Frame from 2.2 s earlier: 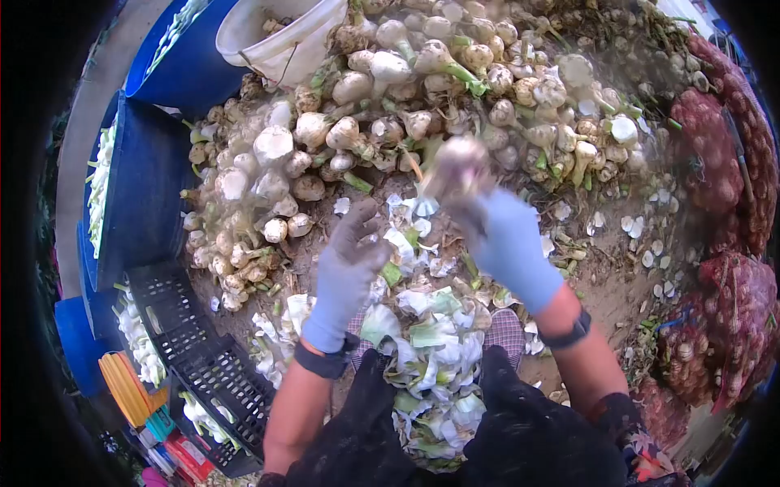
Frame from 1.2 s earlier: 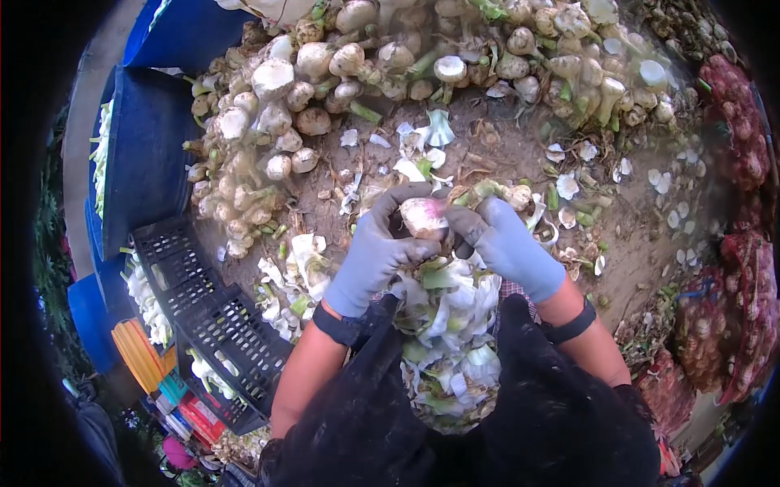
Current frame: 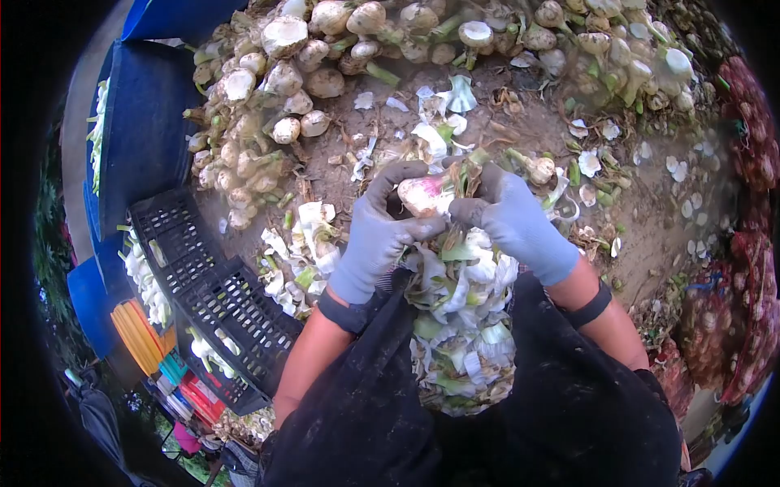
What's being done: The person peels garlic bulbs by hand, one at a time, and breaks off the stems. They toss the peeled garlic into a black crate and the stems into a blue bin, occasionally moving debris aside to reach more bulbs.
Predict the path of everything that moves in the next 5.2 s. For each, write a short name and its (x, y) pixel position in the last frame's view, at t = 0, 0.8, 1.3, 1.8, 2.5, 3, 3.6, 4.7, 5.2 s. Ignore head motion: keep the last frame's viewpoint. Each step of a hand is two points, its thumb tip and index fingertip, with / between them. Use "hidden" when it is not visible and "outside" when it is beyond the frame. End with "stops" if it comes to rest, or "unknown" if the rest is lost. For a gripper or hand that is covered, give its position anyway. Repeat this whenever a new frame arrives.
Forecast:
purple-streaked garlic bulb: (423, 196) (419, 194) (427, 194) (433, 195) (449, 212) (448, 208) (452, 199) (411, 187) hidden
left hand: (435, 226)/(421, 168) (386, 174)/(420, 161) (443, 219)/(430, 175) (403, 167)/(463, 189) (469, 251)/(455, 182) (464, 231)/(461, 187) (454, 223)/(452, 179) (388, 160)/(417, 176) (408, 92)/(413, 92)
right hand: (454, 211)/(456, 191) (500, 171)/(496, 161) (450, 194)/(455, 223) (477, 196)/(464, 170) (539, 137)/(524, 115) (484, 199)/(481, 189) (489, 203)/(486, 170) (443, 321)/(433, 308) (537, 189)/(544, 183)

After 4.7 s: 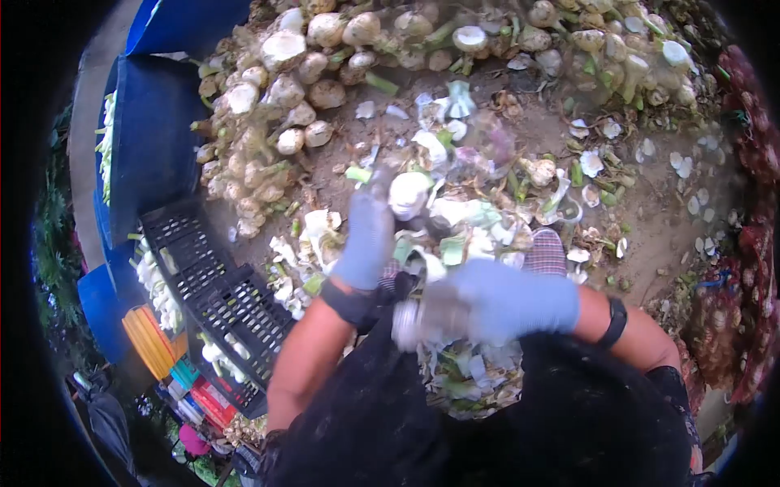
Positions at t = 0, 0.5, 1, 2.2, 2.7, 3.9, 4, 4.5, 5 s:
small beige garlic bulb: (541, 172) (538, 175) (477, 193) (442, 183) (438, 205) hidden hidden hidden hidden
flat-cut white garlic bulb: (469, 39) (469, 39) (469, 39) (469, 39) (469, 39) (469, 39) (468, 37) (451, 176) (453, 195)
dry tan garlic stalk: hidden hidden hidden hidden hidden (146, 52) outside hidden hidden
left hand: (385, 168)/(416, 182) (397, 102)/(406, 101) (480, 212)/(471, 169) (441, 194)/(447, 186) (430, 185)/(442, 178) (132, 60)/(149, 30) (232, 26)/(260, 9) (453, 204)/(447, 148) (424, 186)/(450, 176)
right hand: (440, 324)/(431, 311) (538, 191)/(545, 185) (498, 178)/(493, 197) (466, 202)/(462, 192) (496, 204)/(491, 191) (455, 144)/(446, 127) (470, 66)/(454, 52) (464, 171)/(464, 177) (469, 187)/(479, 205)

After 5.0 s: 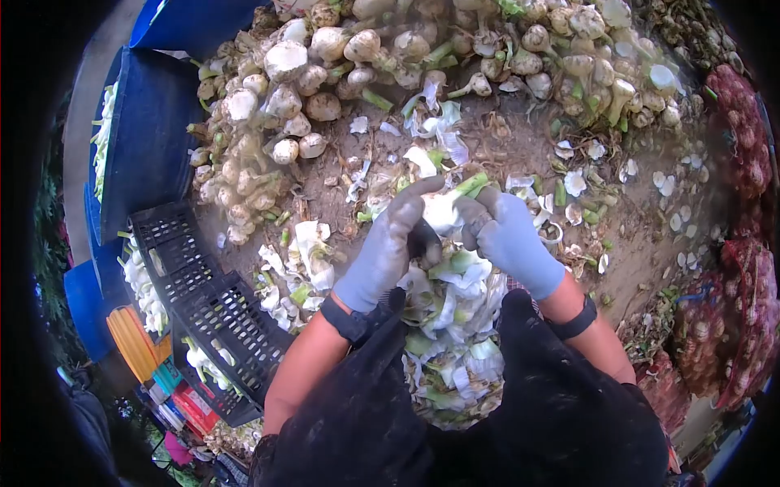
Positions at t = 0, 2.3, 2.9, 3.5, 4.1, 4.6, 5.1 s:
small garlic bulb with green stem: (479, 85) (478, 62) (433, 201) (437, 204) (395, 208) hidden hidden
garlic bulb with long green stem: (461, 45) (461, 45) (461, 45) (461, 45) (461, 45) (455, 49) (423, 181)
left hand: (416, 203)/(440, 193) (315, 35)/(345, 24) (438, 217)/(436, 182) (451, 211)/(446, 188) (369, 177)/(400, 171) (205, 25)/(250, 7) (442, 197)/(415, 138)
right hand: (458, 204)/(467, 221) (471, 88)/(463, 78) (451, 183)/(450, 205) (460, 204)/(452, 195) (452, 276)/(440, 270) (443, 73)/(449, 46) (489, 125)/(473, 139)

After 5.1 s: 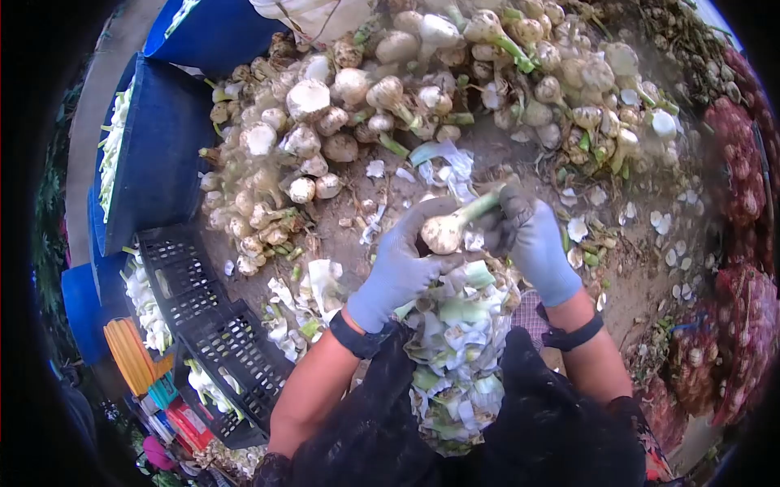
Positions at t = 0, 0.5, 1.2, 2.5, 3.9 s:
garlic bulb with long green stem: (441, 234) (438, 260) (432, 268) (383, 219) hidden
dirt-speckled garlic bulb: (434, 100) (434, 100) (434, 100) (434, 100) (443, 268)
left hand: (462, 252)/(438, 195) (454, 287)/(443, 234) (422, 245)/(426, 230) (345, 199)/(371, 198) (452, 300)/(458, 250)
right hand: (507, 188)/(491, 198) (475, 247)/(470, 263) (457, 298)/(443, 287) (456, 383)/(420, 384) (469, 269)/(462, 278)

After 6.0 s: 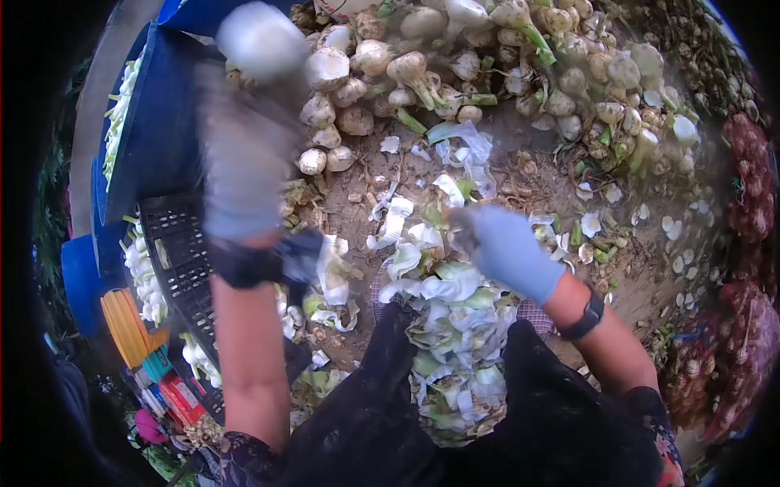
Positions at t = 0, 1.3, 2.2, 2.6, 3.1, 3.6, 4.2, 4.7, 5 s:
large garlic bulb with thick stem: (407, 67) (446, 254) (433, 252) (410, 210) (409, 214) hidden hidden hidden hidden
garlic bulb with thick green stem: (446, 103) (446, 103) (446, 103) (446, 103) (446, 103) (425, 157) (421, 237) (428, 236) (419, 243)
left hand: (231, 81)/(280, 65) (435, 260)/(458, 239) (429, 226)/(445, 222) (378, 203)/(410, 196) (377, 212)/(408, 205) (369, 190)/(363, 166) (441, 262)/(429, 211) (413, 241)/(438, 207) (399, 221)/(400, 204)
right hand: (461, 236)/(456, 220) (478, 260)/(474, 265) (496, 264)/(482, 252) (471, 342)/(439, 317) (497, 170)/(504, 168) (423, 179)/(434, 158) (450, 223)/(446, 245) (447, 256)/(443, 238) (445, 262)/(443, 259)

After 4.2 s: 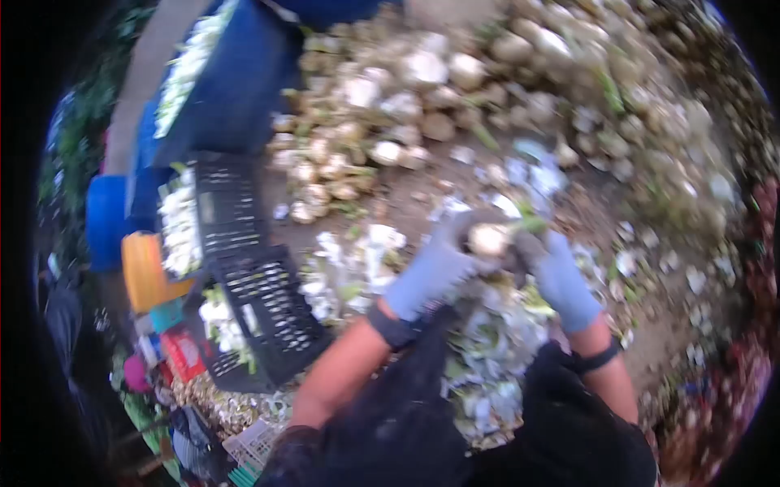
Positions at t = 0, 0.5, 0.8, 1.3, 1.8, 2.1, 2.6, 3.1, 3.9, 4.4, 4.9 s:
garlic bulb with thick green stem: (490, 240) (501, 238) (486, 246) (489, 258) (490, 238) (492, 255) (437, 192) hidden hidden hidden hidden
small garlic bulb with dry stem: hidden (500, 176) (500, 176) (500, 176) (500, 176) (500, 176) (500, 176) (512, 174) (522, 253) (519, 245) (512, 260)
left hand: (506, 265)/(501, 218) (496, 237)/(511, 216) (476, 221)/(474, 208) (478, 234)/(474, 241) (471, 232)/(475, 221) (476, 256)/(480, 239) (393, 190)/(413, 180) (473, 215)/(459, 176) (524, 268)/(518, 238) (524, 262)/(517, 231) (514, 256)/(516, 256)
right hand: (519, 232)/(509, 252) (516, 259)/(512, 244) (507, 266)/(503, 265) (527, 250)/(528, 238) (519, 280)/(513, 258) (514, 238)/(516, 232) (517, 276)/(508, 262) (510, 185)/(513, 183) (549, 252)/(532, 264) (540, 255)/(527, 262) (536, 273)/(535, 253)

